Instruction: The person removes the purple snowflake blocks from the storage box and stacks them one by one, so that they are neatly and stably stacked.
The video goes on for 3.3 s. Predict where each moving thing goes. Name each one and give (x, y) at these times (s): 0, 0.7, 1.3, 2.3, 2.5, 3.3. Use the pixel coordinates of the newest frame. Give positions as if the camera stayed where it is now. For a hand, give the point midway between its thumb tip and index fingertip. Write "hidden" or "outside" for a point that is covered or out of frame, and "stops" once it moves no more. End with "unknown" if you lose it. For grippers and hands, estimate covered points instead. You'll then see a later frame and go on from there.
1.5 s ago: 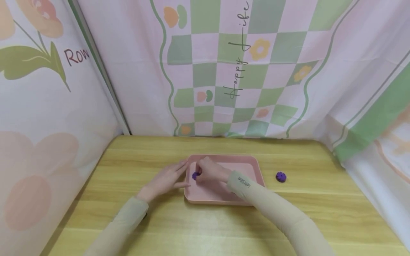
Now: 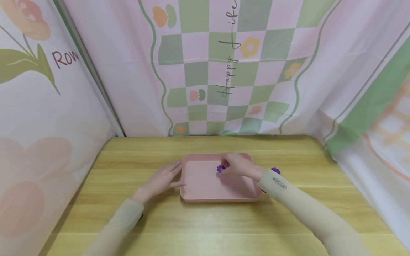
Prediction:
purple snowflake block: (220, 169) (240, 165) (256, 163) (275, 169) stops
right hand: (230, 171) (249, 167) (267, 165) (285, 171) stops

